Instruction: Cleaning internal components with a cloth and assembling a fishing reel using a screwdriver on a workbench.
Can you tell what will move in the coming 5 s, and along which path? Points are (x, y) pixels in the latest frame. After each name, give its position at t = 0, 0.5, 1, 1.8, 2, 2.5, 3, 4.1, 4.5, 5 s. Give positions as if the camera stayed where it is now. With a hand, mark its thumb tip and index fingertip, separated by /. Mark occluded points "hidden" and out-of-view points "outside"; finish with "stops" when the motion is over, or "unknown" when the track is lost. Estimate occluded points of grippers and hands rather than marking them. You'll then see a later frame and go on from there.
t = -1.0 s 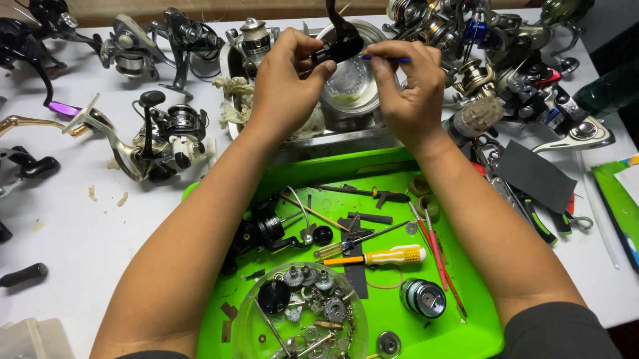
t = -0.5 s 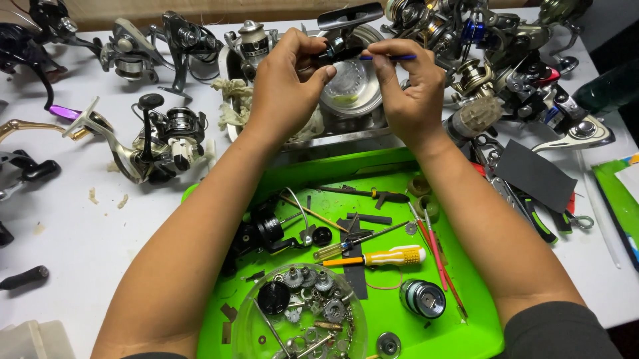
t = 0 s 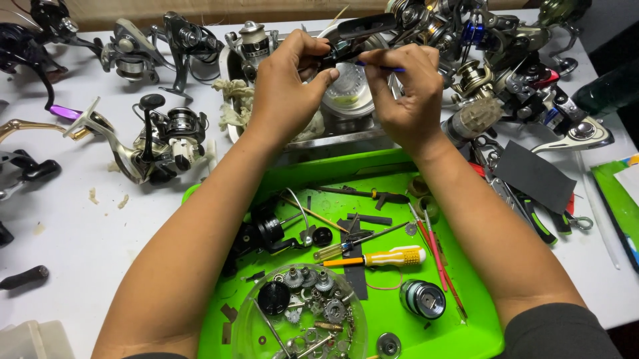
black fishing reel body: (344, 48) (343, 47) (342, 49) (340, 49) (338, 52) (336, 62) (334, 58) stops
small blue-handled brush: (383, 67) (381, 66) (376, 70) (380, 62) (387, 59) (369, 86) (368, 86) (377, 63) stops
left hand: (337, 73)/(325, 55) (337, 73)/(328, 54) (338, 73)/(329, 54) (334, 74)/(324, 55) (332, 74)/(323, 58) (332, 76)/(319, 64) (326, 65)/(313, 55) (327, 66)/(316, 57) (329, 67)/(318, 58) (323, 62)/(313, 57)
right hand: (365, 65)/(362, 60) (368, 65)/(363, 58) (363, 66)/(359, 60) (370, 62)/(367, 55) (381, 55)/(377, 55) (366, 77)/(364, 76) (367, 78)/(363, 77) (367, 62)/(364, 61) stops

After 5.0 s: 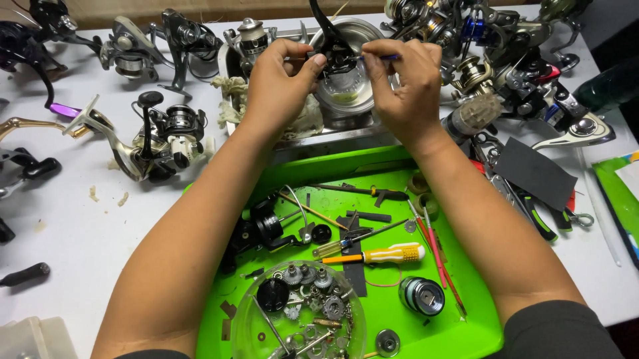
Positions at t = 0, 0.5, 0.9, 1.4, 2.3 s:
small blue-handled brush: (377, 57) (377, 62) (370, 68) (371, 65) (381, 58)
left hand: (322, 59)/(312, 54) (327, 63)/(317, 56) (326, 61)/(317, 56) (330, 66)/(320, 54) (339, 69)/(325, 56)

